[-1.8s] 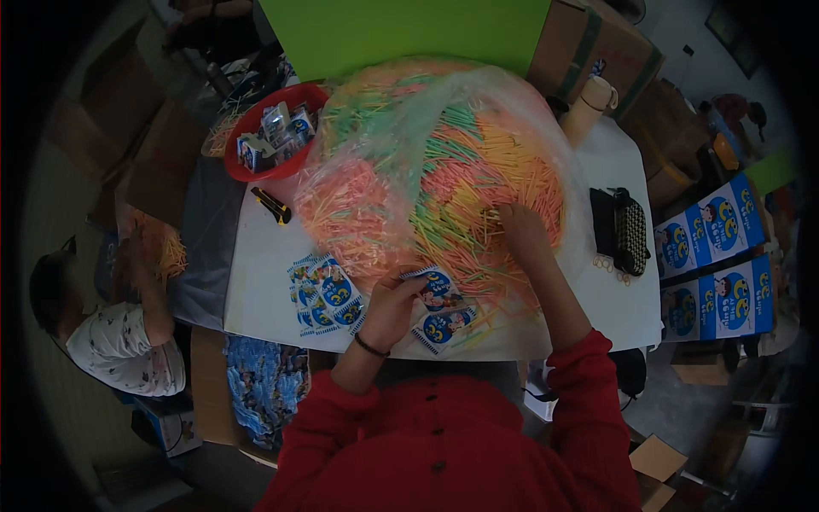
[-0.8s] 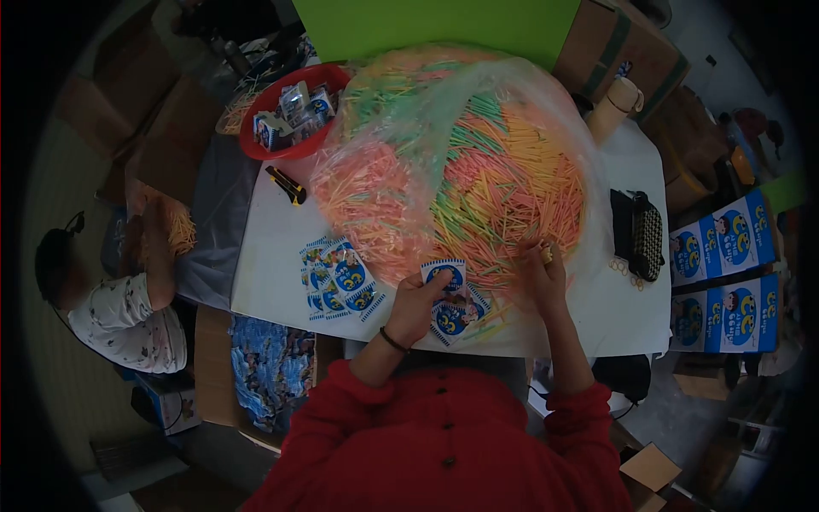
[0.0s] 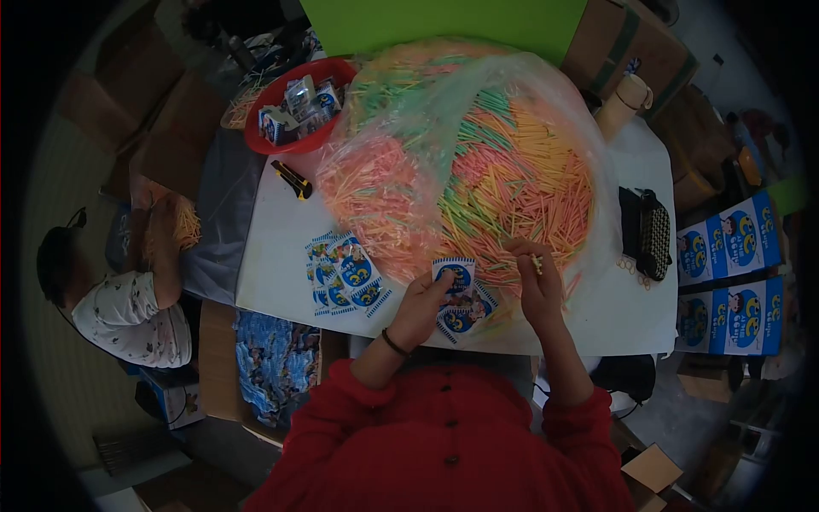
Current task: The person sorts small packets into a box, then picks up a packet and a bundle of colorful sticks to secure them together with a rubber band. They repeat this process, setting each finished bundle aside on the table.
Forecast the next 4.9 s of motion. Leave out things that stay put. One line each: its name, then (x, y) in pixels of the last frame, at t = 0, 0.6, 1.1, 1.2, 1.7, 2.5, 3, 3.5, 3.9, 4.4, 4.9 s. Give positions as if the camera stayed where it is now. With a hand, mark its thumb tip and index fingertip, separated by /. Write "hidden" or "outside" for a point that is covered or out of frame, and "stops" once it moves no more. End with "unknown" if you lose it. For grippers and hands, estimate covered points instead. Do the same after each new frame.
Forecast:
blue and white packet: (454, 280) (462, 281) (463, 289) (455, 278) (443, 267) (447, 303) (459, 289) (454, 290) (468, 299) (465, 299) (414, 278)
bundle of colorful sticks: (536, 261) (485, 296) (534, 273) (511, 289) (507, 291) (510, 299) (515, 289) (516, 296) (503, 283) (480, 293) hidden
left hand: (450, 273)/(463, 273) (452, 279)/(464, 279) (462, 292)/(470, 293) (447, 276)/(461, 278) (436, 267)/(446, 267) (460, 319)/(469, 308) (456, 297)/(465, 296) (446, 289)/(457, 285) (463, 308)/(470, 296) (466, 298)/(476, 282) (422, 283)/(419, 266)
right hand: (524, 257)/(515, 251) (473, 297)/(463, 303) (526, 267)/(510, 271) (497, 287)/(486, 293) (501, 286)/(489, 288) (501, 303)/(496, 291) (502, 282)/(490, 292) (538, 272)/(522, 278) (515, 270)/(495, 275) (474, 305)/(473, 272) (500, 281)/(503, 268)

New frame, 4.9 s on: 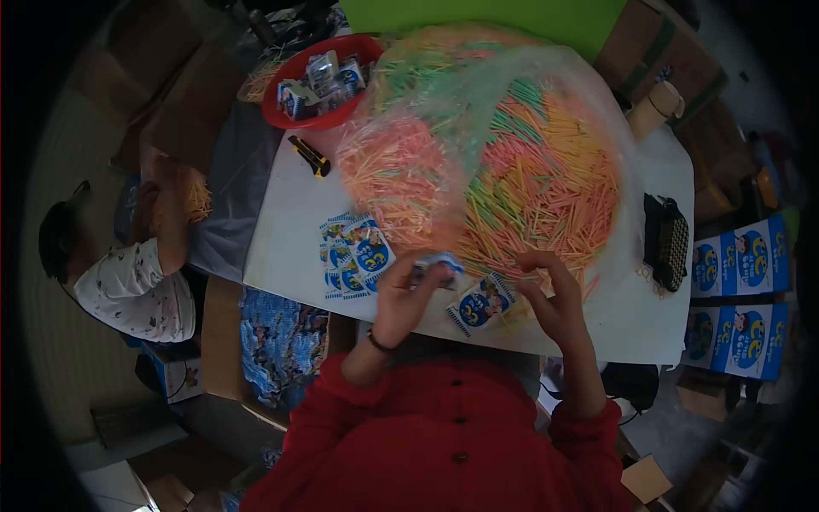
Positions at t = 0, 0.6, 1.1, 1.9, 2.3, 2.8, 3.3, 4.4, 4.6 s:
blue and white packet: (435, 269) (360, 245) stops
blue and white packet: (481, 305) (481, 305) (481, 285) (487, 267) (493, 272) (491, 266) (477, 264) (472, 277) (456, 272)
bundle of colorful sticks: hidden hidden (568, 248) (562, 252) (551, 257) hidden hidden hidden hidden
left hand: (443, 274)/(441, 256) (477, 299)/(473, 282) (469, 272)/(472, 259) (483, 265)/(495, 266) (492, 281)/(499, 276) (487, 272)/(500, 256) (485, 272)/(483, 249) (488, 291)/(489, 271) (459, 282)/(456, 259)
right hand: (524, 279)/(528, 266) (558, 257)/(556, 238) (561, 257)/(562, 244) (571, 243)/(563, 238) (543, 257)/(533, 253) (545, 238)/(552, 219) (547, 230)/(546, 225) (494, 280)/(493, 263) (521, 270)/(526, 253)

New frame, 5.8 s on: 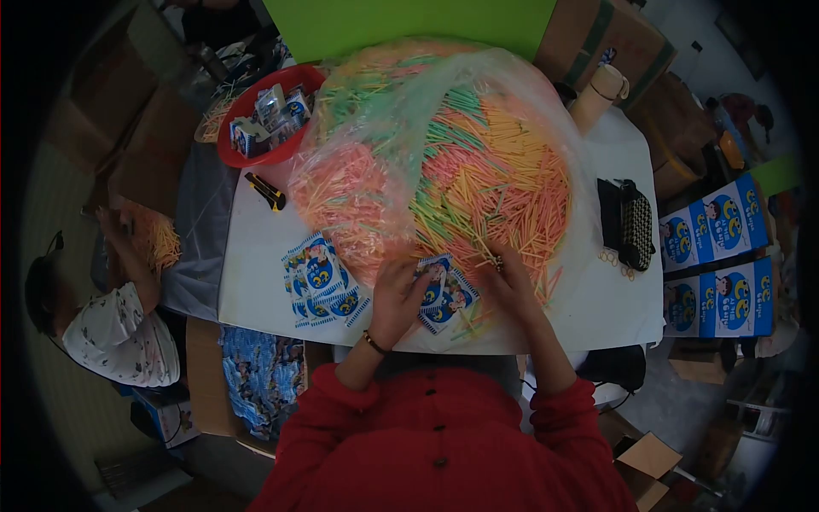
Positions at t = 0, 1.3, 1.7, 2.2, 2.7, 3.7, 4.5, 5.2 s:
blue and white packet: hidden hidden (442, 279) (434, 288) (444, 291) (445, 293) (436, 277) (314, 273)
bundle of colorful sticks: (491, 259) (480, 266) (519, 255) (469, 293) (482, 274) (471, 270) hidden hidden
left hand: (426, 276)/(424, 263) (426, 260)/(427, 236) (429, 271)/(442, 270) (424, 286)/(433, 283) (436, 303)/(441, 299) (438, 301)/(445, 287) (421, 296)/(424, 269) (384, 274)/(372, 265)
right hand: (489, 265)/(488, 247) (466, 264)/(459, 262) (515, 243)/(497, 243) (450, 293)/(440, 299) (487, 269)/(474, 270) (476, 266)/(469, 271) (458, 297)/(458, 246) (470, 205)/(478, 198)

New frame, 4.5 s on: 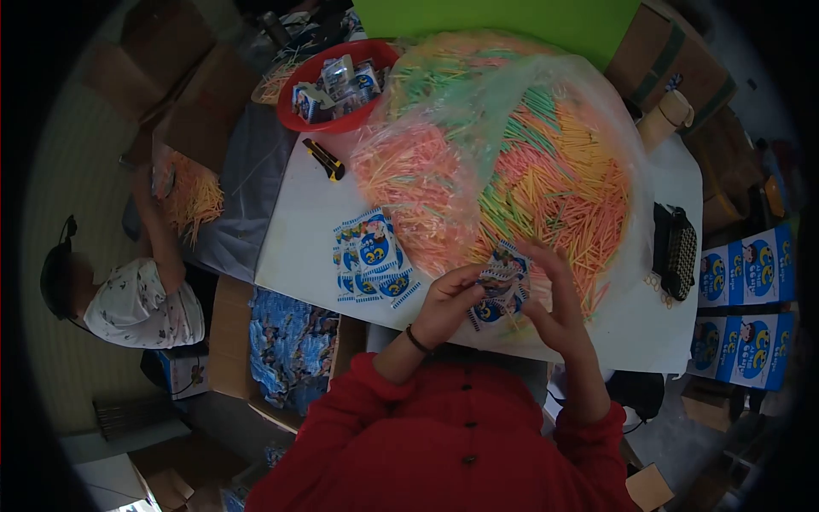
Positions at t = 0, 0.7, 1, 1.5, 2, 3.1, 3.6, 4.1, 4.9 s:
blue and white packet: (496, 275) (374, 252) (374, 252) (374, 252) (374, 252) (374, 252) (374, 252) (374, 252) hidden
blue and white packet: hidden (497, 310) (497, 310) (497, 310) (497, 310) (501, 280) (501, 293) (475, 275) (368, 252)
blue and white packet: (508, 256) (508, 256) (508, 256) (497, 269) (507, 249) (507, 249) (507, 249) (507, 249) (508, 256)
bundle of colorful sticks: hidden hidden hidden (566, 246) (581, 254) (574, 271) (527, 279) hidden hidden
left hand: (479, 292)/(487, 265) (445, 264)/(435, 253) (501, 279)/(488, 265) (486, 267)/(483, 258) (477, 252)/(482, 226) (491, 283)/(499, 275) (498, 296)/(507, 283) (481, 292)/(486, 265) (492, 260)/(497, 239)
right hand: (522, 301)/(530, 251) (539, 209)/(547, 203) (529, 200)/(536, 201) (562, 242)/(558, 237) (571, 251)/(569, 244) (583, 263)/(572, 261) (512, 286)/(504, 270) (563, 256)/(563, 234) (521, 203)/(524, 196)

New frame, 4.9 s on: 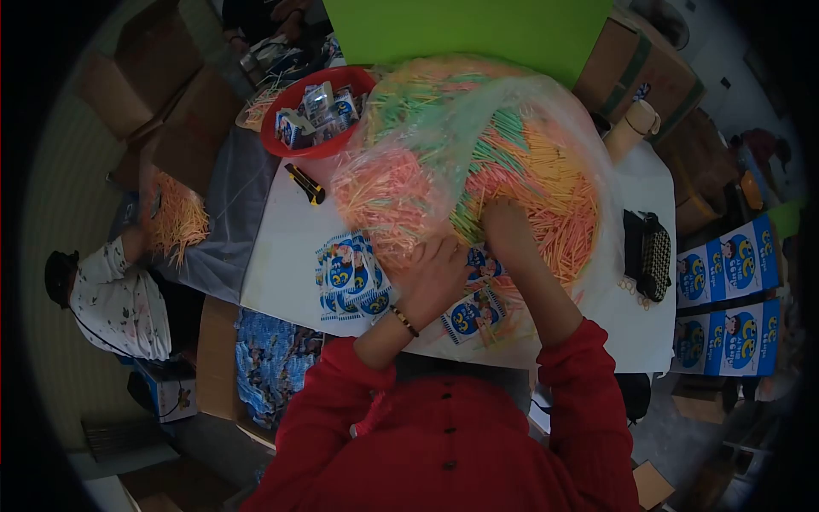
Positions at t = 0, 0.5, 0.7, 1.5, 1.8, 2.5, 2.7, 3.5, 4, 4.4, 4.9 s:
blue and white packet: (480, 265) (489, 247) (477, 254) (484, 292) (481, 300) (355, 265) stops
blue and white packet: (473, 315) (473, 315) (473, 315) (473, 315) (473, 315) (473, 315) (473, 315) (469, 288) (460, 265) (462, 270) (477, 288)
bundle of colorful sticks: hidden (551, 233) (547, 270) (529, 283) (503, 289) hidden hidden hidden hidden hidden hidden
bundle of colorful sticks: hidden hidden hidden hidden hidden hidden hidden (547, 239) (567, 244) (550, 260) (577, 253)
left hand: (465, 271)/(468, 250) (477, 251)/(481, 246) (473, 253)/(484, 249) (483, 305)/(489, 293) (480, 306)/(489, 292) (353, 253)/(337, 228) (375, 259)/(361, 234) (460, 281)/(461, 269) (450, 265)/(459, 256) (447, 264)/(459, 257) (470, 283)/(477, 283)
right hand: (492, 219)/(495, 212) (538, 235)/(534, 228) (539, 266)/(533, 259) (538, 277)/(524, 275) (493, 293)/(486, 284) (504, 219)/(510, 208) (499, 221)/(502, 210) (531, 244)/(531, 231) (559, 241)/(547, 236) (547, 261)/(542, 252) (567, 251)/(558, 243)

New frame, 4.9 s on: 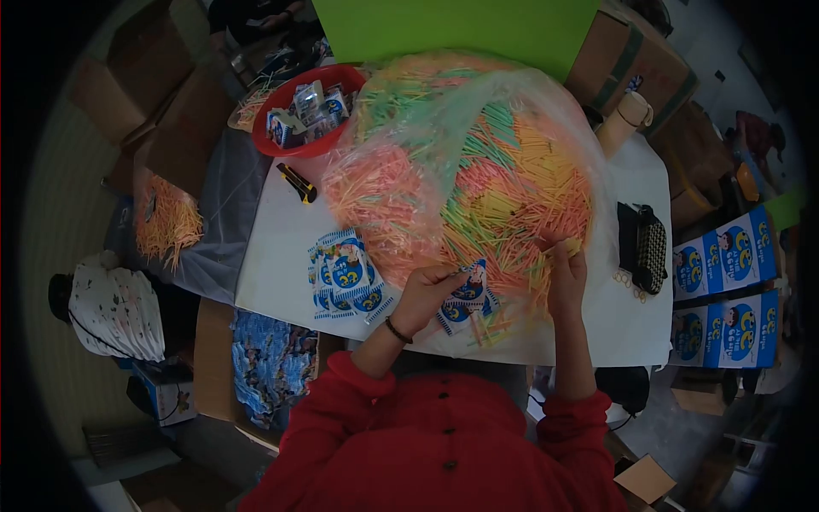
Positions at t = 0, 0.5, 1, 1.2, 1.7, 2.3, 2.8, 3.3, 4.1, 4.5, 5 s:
blue and white packet: (467, 283) (470, 272) (473, 282) (470, 282) (426, 268) (374, 257) stops
stack of blue and white packets: (463, 311) (463, 311) (463, 311) (463, 311) (463, 311) (469, 301) (472, 296) (382, 188) (460, 294) stops
large clear bag of colorful sticks: (462, 177) (462, 177) (462, 177) (462, 177) (462, 177) (462, 177) (467, 180) (478, 176) (467, 171) stops
bundle of colorful sticks: (569, 246) (488, 276) (510, 264) (498, 264) hidden hidden hidden hidden hidden hidden hidden
bundle of colorful sticks: hidden hidden hidden hidden hidden hidden hidden hidden hidden (520, 237) (523, 267)
left hand: (461, 278)/(469, 278) (458, 264)/(473, 260) (472, 291)/(481, 284) (471, 291)/(478, 282) (429, 269)/(435, 249) (452, 309)/(448, 295) (460, 308)/(454, 287) (364, 195)/(369, 175) (434, 287)/(435, 266) (443, 281)/(445, 258) (444, 267)/(449, 250)
right hand: (560, 244)/(551, 237) (485, 282)/(478, 277) (509, 262)/(496, 259) (483, 271)/(473, 262) (532, 258)/(535, 228) (507, 357)/(504, 337) (510, 344)/(514, 337) (534, 185)/(535, 180) (498, 260)/(487, 238) (512, 249)/(512, 231) (519, 272)/(518, 261)

